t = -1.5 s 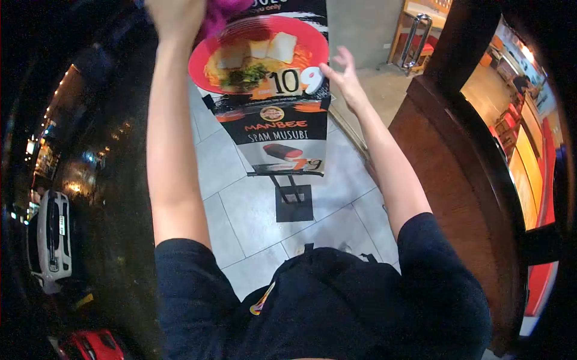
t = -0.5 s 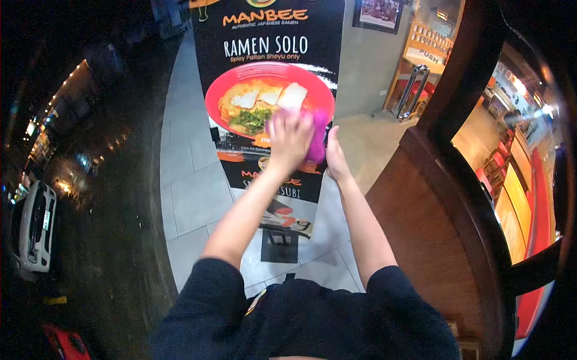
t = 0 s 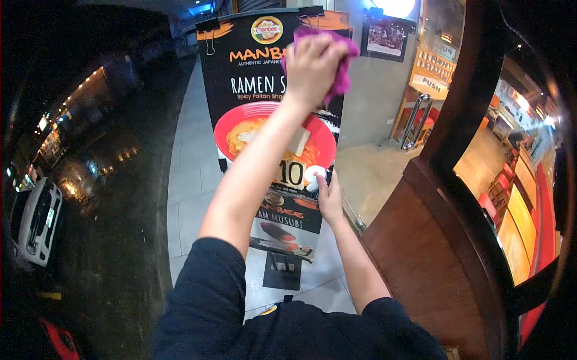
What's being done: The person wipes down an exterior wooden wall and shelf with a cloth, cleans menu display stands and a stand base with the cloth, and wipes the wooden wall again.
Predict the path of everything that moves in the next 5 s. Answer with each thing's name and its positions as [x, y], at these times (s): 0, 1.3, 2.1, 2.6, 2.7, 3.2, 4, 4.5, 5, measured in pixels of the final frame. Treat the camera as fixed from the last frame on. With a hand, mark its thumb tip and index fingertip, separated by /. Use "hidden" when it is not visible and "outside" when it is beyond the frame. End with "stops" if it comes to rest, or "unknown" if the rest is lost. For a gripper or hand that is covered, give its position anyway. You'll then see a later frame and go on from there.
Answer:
magenta cleaning cloth: [332, 61] [227, 136] [238, 221] [290, 245] [319, 259] [286, 192] [288, 159] [269, 23] [286, 200]
black ramen and musubi poster stand: [278, 191] [275, 192] [284, 188] [286, 181] [288, 182] [286, 183] [282, 186] [275, 185] [285, 186]
left hand: [336, 67]/[346, 60] [215, 130]/[211, 122] [237, 211]/[238, 209] [296, 258]/[280, 242] [314, 265]/[307, 249] [287, 202]/[287, 194] [284, 171]/[286, 160] [276, 46]/[276, 30] [280, 207]/[284, 203]
right hand: [320, 175]/[320, 168] [325, 172]/[325, 167] [321, 215]/[324, 229] [326, 222]/[317, 221] [326, 223]/[316, 227] unknown

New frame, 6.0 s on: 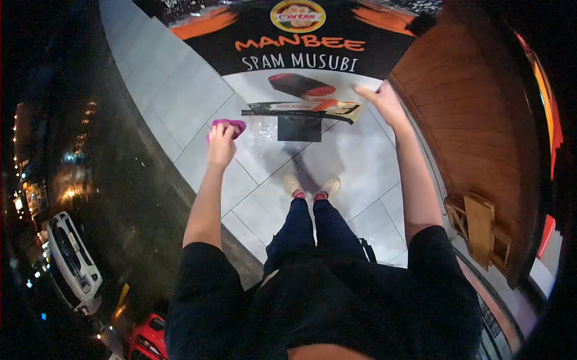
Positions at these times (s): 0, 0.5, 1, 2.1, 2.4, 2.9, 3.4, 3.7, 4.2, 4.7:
magenta cleaning cloth: [228, 127] [249, 119] [280, 111] [277, 125] [295, 126] [286, 129] [258, 131] [282, 134] [288, 115] [285, 131]
black ramen and musubi poster stand: [298, 22] [299, 59] [300, 89] [291, 116] [292, 116] [293, 115] [298, 118] [301, 121] stops
left hand: [235, 137]/[240, 131] [252, 129]/[255, 125] [272, 111]/[267, 102] [280, 130]/[277, 128] [302, 131]/[302, 129] [281, 131]/[280, 129] [252, 128]/[253, 125] [286, 135]/[283, 129] [297, 113]/[300, 105] [291, 134]/[292, 126]
right hand: [353, 92]/[351, 86] [343, 103]/[342, 94] [320, 105]/[317, 98] [293, 103]/[298, 107] [293, 104]/[298, 108] [292, 100]/[296, 105] [299, 105]/[302, 104] [293, 105]/[298, 109] [300, 106]/[305, 107] [299, 104]/[304, 106]

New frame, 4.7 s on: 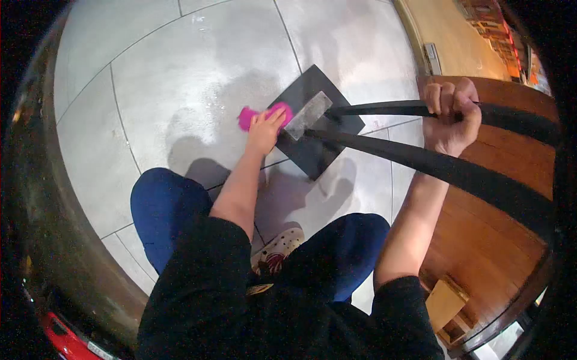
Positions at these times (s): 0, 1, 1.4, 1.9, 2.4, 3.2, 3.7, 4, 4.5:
magenta cleaning cloth: [264, 116] [394, 78] [337, 126] [266, 131] [321, 153] [308, 152] [306, 174] [468, 198] [536, 161]
black ramen and musubi poster stand: [397, 133] [428, 131] [434, 124] [401, 129] [392, 125] [397, 134] [512, 117] hidden hidden
left hand: [275, 127]/[285, 113] [392, 56]/[405, 75] [359, 144]/[359, 129] [270, 132]/[269, 125] [324, 170]/[327, 162] [334, 159]/[339, 152] [293, 151]/[311, 146] [438, 252]/[457, 190] unknown
right hand: [461, 92]/[458, 107] [450, 78]/[454, 88] [452, 76]/[449, 95] [455, 84]/[452, 99] [455, 78]/[450, 92] [464, 92]/[459, 104] [464, 86]/[441, 95] [420, 71]/[409, 76] [481, 185]/[477, 183]

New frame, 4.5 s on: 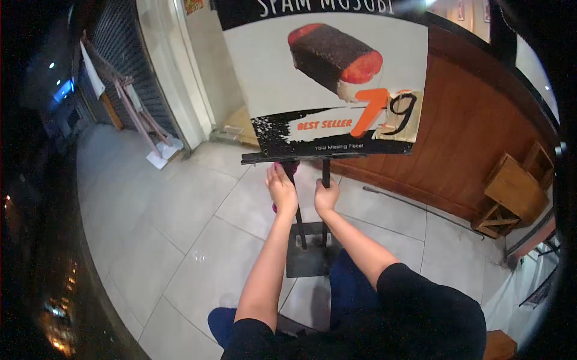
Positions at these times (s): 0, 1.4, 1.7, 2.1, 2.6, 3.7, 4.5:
magenta cleaning cloth: [287, 173] [303, 174] [301, 168] [285, 210] hidden hidden hidden
black ramen and musubi poster stand: [329, 58] [367, 35] [370, 76] [347, 27] [334, 22] stops
left hand: [283, 167]/[282, 164] [274, 133]/[290, 127] [282, 131]/[299, 131] [280, 184]/[283, 184] [231, 349]/[228, 331] unknown
right hand: [320, 180]/[321, 181] [435, 157]/[415, 137] [407, 143]/[399, 136] [392, 169]/[408, 162] [440, 357]/[439, 359] unknown

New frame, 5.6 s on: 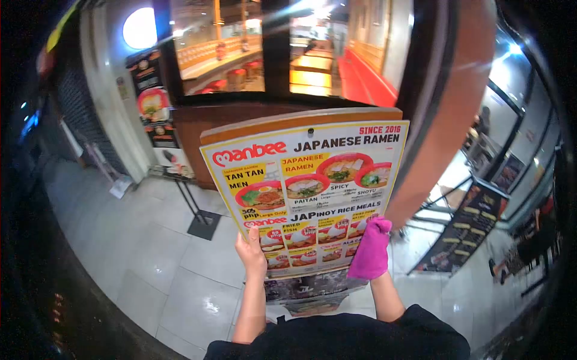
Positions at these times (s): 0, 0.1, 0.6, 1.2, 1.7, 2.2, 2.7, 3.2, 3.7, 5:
magenta cleaning cloth: [371, 249] [372, 242] [349, 219] [341, 212] [330, 213] [304, 145] [285, 208] [334, 136] [256, 192] [304, 229]
wooden menu board stand: [311, 229] [307, 226] [271, 225] [257, 233] [260, 220] [252, 229] [257, 221] [253, 228] [243, 223] [241, 226]
left hand: [253, 227]/[255, 223] [254, 231]/[256, 228] [258, 249]/[249, 244] [268, 250]/[259, 246] [256, 247]/[245, 249] [248, 244]/[244, 249] [251, 247]/[243, 243] [248, 245]/[243, 246] [250, 251]/[239, 248] [248, 254]/[231, 243]
right hand: [370, 220]/[368, 220] [369, 213]/[366, 213] [340, 193]/[334, 194] [331, 193]/[325, 195] [322, 196]/[317, 194] [290, 158]/[289, 145] [272, 237]/[263, 217] [318, 129]/[314, 112] [249, 241]/[247, 237] [293, 264]/[284, 254]

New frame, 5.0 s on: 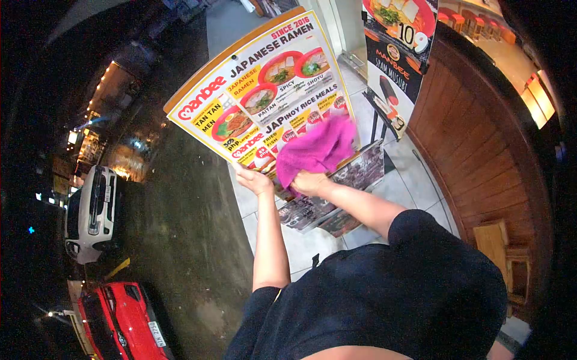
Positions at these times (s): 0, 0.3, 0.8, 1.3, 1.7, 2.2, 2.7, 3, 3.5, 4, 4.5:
magenta cleaning cloth: [316, 151] [331, 109] [353, 107] [348, 111] [316, 123] [328, 111] [314, 87] [314, 88] [324, 101] [329, 104] [330, 102]
wooden menu board stand: [287, 135] [286, 141] [287, 143] [286, 142] [285, 145] [284, 143] [285, 144] [284, 143] [279, 141] [297, 131] [297, 129]
left hand: [235, 164]/[236, 152] [236, 165]/[236, 155] [235, 165]/[243, 157] [236, 164]/[240, 157] [234, 165]/[244, 156] [234, 166]/[242, 155] [232, 165]/[243, 156] [232, 165]/[244, 157] [235, 166]/[240, 163] [277, 117]/[271, 119] [281, 113]/[276, 117]
right hand: [289, 182]/[283, 171] [304, 113]/[301, 95] [319, 113]/[317, 90] [308, 127]/[304, 99] [299, 142]/[285, 126] [311, 120]/[312, 97] [279, 109]/[298, 82] [279, 106]/[296, 83] [309, 88]/[325, 63] [319, 88]/[319, 78] [318, 90]/[316, 81]

